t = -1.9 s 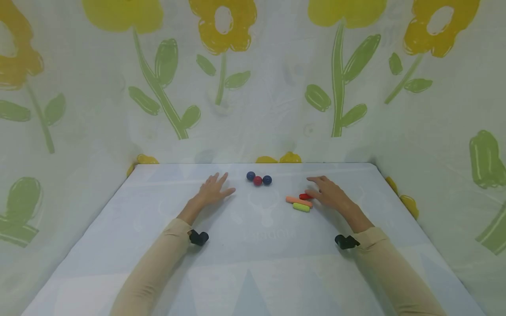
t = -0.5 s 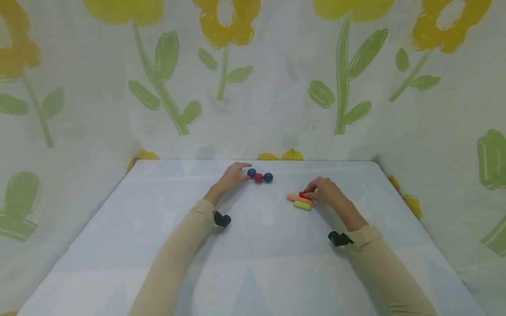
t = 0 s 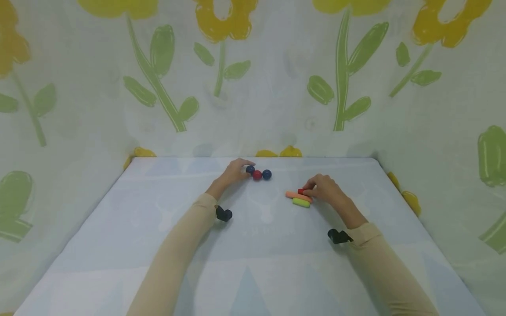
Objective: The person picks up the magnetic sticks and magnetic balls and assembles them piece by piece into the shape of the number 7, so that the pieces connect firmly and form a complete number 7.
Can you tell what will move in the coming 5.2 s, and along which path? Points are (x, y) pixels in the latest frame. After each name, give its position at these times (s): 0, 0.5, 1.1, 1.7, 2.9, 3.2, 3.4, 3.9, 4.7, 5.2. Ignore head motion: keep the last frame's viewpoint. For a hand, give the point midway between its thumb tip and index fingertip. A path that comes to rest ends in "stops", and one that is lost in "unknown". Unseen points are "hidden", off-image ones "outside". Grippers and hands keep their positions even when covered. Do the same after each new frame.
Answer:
dark blue magnetic ball: (250, 170) (250, 169) (247, 167) (245, 172) (250, 190) (254, 194) stops
left hand: (250, 170) (250, 169) (248, 167) (246, 171) (250, 192) (255, 196) stops

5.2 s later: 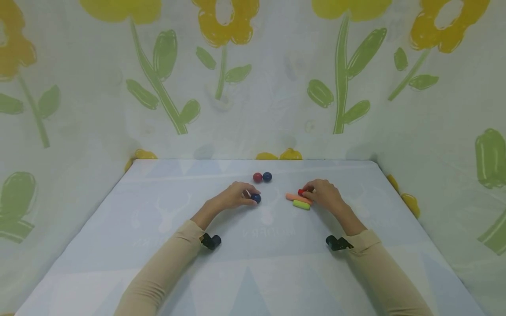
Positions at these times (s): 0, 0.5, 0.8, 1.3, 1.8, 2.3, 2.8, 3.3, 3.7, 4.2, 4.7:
short red magnetic stick: (304, 191) (303, 187) (300, 186) (290, 190) (282, 194) (277, 197) (273, 199) (270, 200) stops
right hand: (302, 194) (301, 191) (297, 190) (288, 193) (280, 197) (273, 200) (270, 202) (266, 203) stops

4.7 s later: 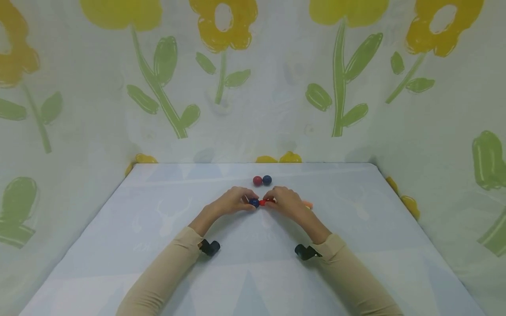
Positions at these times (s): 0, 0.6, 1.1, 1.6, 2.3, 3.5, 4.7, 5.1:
right hand: (263, 204) (264, 198) (267, 189) (267, 182) (263, 181) (264, 183) (270, 183) (272, 186)

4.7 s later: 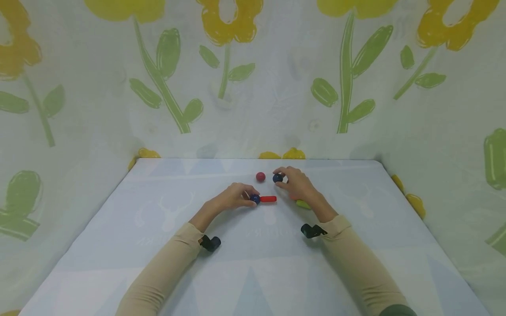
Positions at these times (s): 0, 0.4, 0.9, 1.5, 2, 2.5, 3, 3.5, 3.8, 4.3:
dark blue magnetic ball: (277, 178) (280, 180) (282, 186) (281, 192) (280, 195) stops
right hand: (273, 180) (276, 182) (277, 188) (277, 195) (276, 198) stops

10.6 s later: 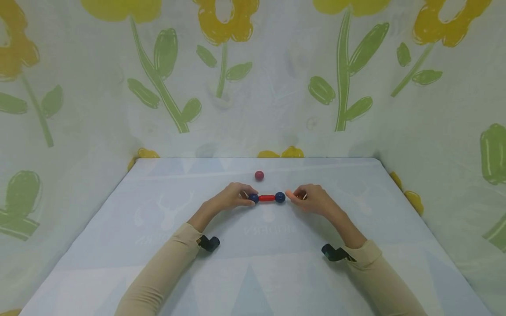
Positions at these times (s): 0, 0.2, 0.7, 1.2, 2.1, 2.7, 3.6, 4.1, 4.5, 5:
long peach magnetic stick: (296, 199) (296, 202) (295, 206) (293, 209) (289, 215) (286, 218) (282, 217) stops
right hand: (291, 199) (291, 200) (290, 203) (289, 206) (287, 211) (285, 214) (281, 211) stops

